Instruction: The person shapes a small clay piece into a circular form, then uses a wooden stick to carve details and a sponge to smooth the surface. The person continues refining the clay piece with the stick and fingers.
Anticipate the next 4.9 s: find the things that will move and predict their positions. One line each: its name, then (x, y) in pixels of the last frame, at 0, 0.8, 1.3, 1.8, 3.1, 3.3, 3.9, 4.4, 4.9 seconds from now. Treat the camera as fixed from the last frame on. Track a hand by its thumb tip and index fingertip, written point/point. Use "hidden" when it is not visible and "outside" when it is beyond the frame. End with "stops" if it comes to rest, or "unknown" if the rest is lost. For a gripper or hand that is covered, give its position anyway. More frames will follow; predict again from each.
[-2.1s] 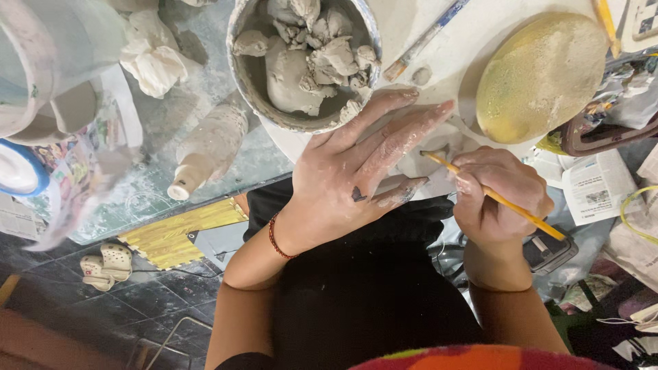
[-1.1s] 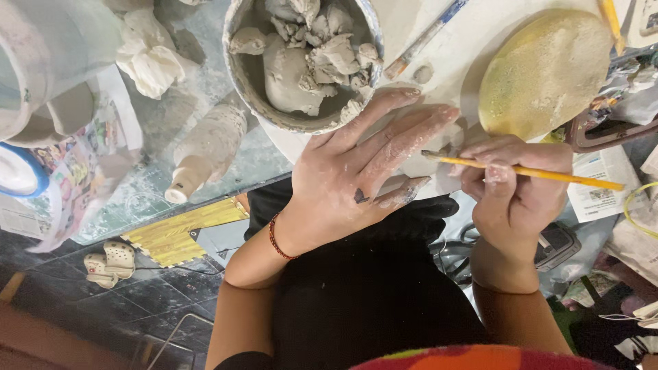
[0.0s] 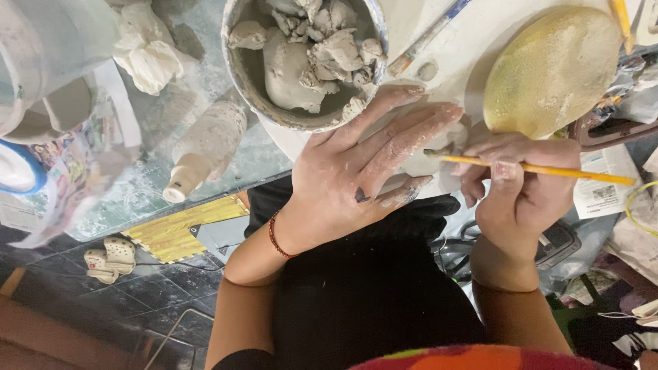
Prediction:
thin yellow wooden carving stick: (531, 168) (577, 187) (528, 152) (525, 166) (592, 199) (543, 223) (505, 245) (521, 233) (507, 215)
small round flat clay piece: (432, 150) (422, 158) (425, 157) (424, 154) (430, 164) stops
left hand: (432, 181)/(445, 113) (427, 190)/(425, 124) (446, 193)/(403, 150) (437, 176)/(398, 148) (383, 236)/(383, 225) (394, 240)/(396, 221) (390, 258)/(408, 233) (373, 259)/(409, 227) (362, 265)/(425, 227)
right hand: (513, 157)/(519, 154) (572, 169)/(567, 142) (514, 115)/(533, 132) (518, 141)/(528, 153) (586, 182)/(591, 180) (536, 218)/(550, 203) (490, 253)/(502, 230) (522, 241)/(523, 223) (516, 223)/(520, 195)

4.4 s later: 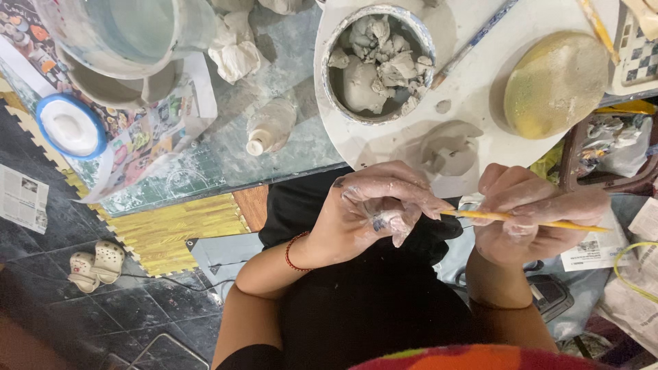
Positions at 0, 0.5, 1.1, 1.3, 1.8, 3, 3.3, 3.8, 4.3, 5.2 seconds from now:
thin yellow wooden carving stick: (522, 220) (511, 204) (525, 199) (542, 213) (528, 208) (520, 232) (521, 236) (520, 241) (522, 244) (526, 240)
left hand: (402, 220)/(430, 204) (396, 216)/(444, 204) (390, 209)/(434, 197) (385, 195)/(434, 182) (393, 187)/(440, 178) (427, 198)/(432, 189) (425, 196)/(437, 182) (431, 211)/(431, 199) (431, 209)/(437, 197) (430, 217)/(442, 199)
right hand: (524, 225)/(524, 213) (519, 207)/(521, 190) (523, 203)/(535, 191) (553, 214)/(554, 196) (520, 208)/(539, 198) (515, 233)/(538, 218) (510, 243)/(524, 229) (497, 244)/(513, 235) (516, 249)/(538, 239) (520, 236)/(546, 229)

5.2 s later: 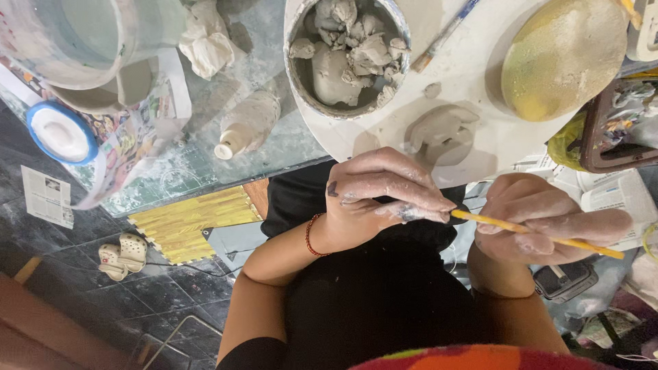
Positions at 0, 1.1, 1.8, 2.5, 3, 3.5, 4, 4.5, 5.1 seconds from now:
thin yellow wooden carving stick: (537, 234) (533, 243) (547, 201) (484, 200) (488, 206) (487, 203) (485, 205) (489, 204) (500, 208)
small round flat clay piece: (446, 137) (446, 137) (446, 137) (440, 140) (441, 143) (442, 143) (436, 144) (433, 148) (431, 148)
left hand: (428, 216)/(440, 197) (427, 240)/(441, 220) (434, 195)/(435, 168) (438, 181)/(440, 111) (438, 182)/(441, 117) (441, 185)/(443, 117) (442, 186)/(445, 118) (440, 187)/(443, 121) (432, 192)/(452, 130)
right hand: (530, 231)/(559, 222) (512, 245)/(537, 228) (540, 195)/(554, 187) (466, 188)/(478, 192) (465, 191)/(482, 194) (471, 191)/(485, 198) (466, 191)/(478, 196) (471, 192)/(488, 192) (483, 195)/(508, 192)

